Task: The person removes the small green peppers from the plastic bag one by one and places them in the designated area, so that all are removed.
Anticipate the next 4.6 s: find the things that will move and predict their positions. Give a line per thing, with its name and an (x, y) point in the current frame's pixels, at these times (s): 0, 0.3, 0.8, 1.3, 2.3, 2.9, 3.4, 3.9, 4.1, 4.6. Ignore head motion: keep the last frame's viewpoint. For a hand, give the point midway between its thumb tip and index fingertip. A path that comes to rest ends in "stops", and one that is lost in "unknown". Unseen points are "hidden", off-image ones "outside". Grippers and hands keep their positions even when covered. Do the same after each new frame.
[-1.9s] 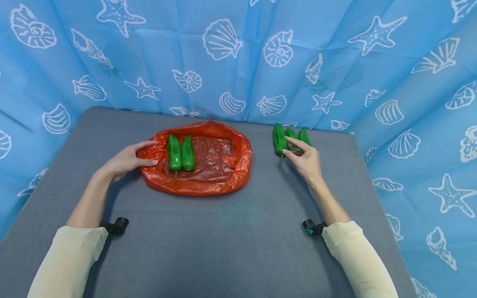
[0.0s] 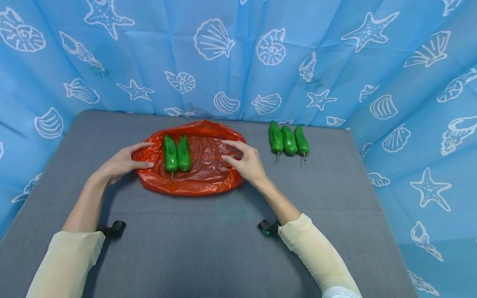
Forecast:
small green pepper: (183, 156) (183, 156) (183, 156) (183, 156) (183, 154) (183, 154) (184, 153) (188, 150) (189, 149) (196, 147)
right hand: (226, 149) (215, 151) (201, 153) (193, 153) (184, 157) (185, 157) (188, 156) (193, 154) (194, 153) (201, 151)

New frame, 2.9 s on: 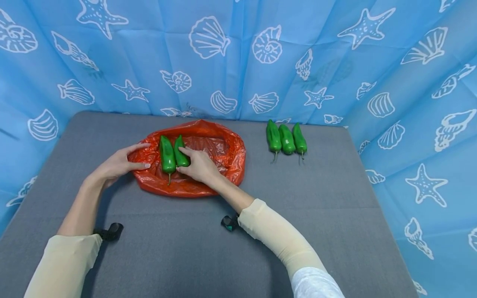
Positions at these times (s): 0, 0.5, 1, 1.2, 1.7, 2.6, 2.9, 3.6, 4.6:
small green pepper: (180, 154) (181, 154) (184, 150) (186, 150) (193, 147) (214, 148) (226, 150) (246, 157) (272, 165)
right hand: (182, 157) (185, 156) (190, 154) (191, 153) (198, 151) (220, 153) (231, 156) (252, 162) (279, 170)

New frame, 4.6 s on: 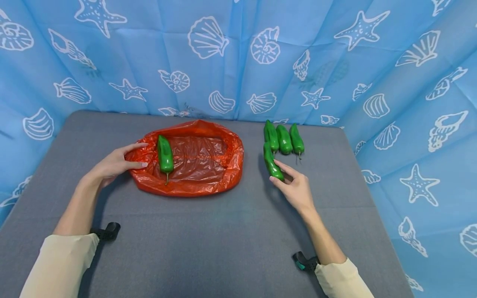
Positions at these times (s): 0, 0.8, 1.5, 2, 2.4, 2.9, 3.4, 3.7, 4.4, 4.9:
small green pepper: (271, 163) (286, 168) (285, 165) (284, 165) (282, 167) (285, 160) stops
right hand: (277, 170) (290, 175) (288, 176) (287, 174) (285, 173) (284, 165) (267, 159) (256, 157) (230, 154) (212, 151)

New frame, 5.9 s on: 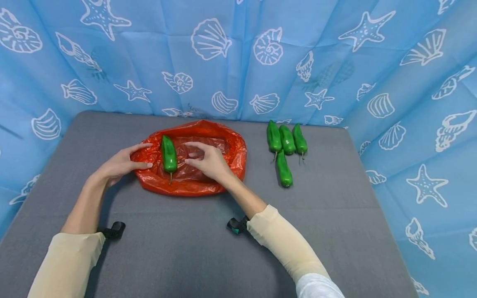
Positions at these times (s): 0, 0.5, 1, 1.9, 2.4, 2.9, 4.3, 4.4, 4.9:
green pepper with stem: (169, 155) (169, 155) (168, 154) (169, 154) (169, 154) (174, 152) (187, 149) (189, 149) (201, 143)
right hand: (189, 152) (177, 154) (174, 155) (171, 159) (171, 159) (176, 157) (191, 155) (193, 154) (206, 150)

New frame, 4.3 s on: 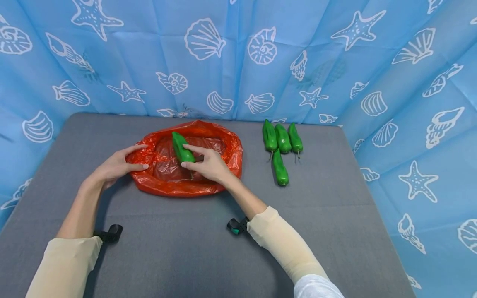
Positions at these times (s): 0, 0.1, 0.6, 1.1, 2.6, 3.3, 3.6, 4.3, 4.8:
green pepper with stem: (183, 150) (185, 149) (197, 144) (207, 143) (256, 150) (270, 159) (278, 160) (291, 163) (295, 167)
right hand: (187, 155) (189, 154) (201, 150) (211, 151) (261, 158) (276, 165) (284, 166) (297, 172) (299, 173)

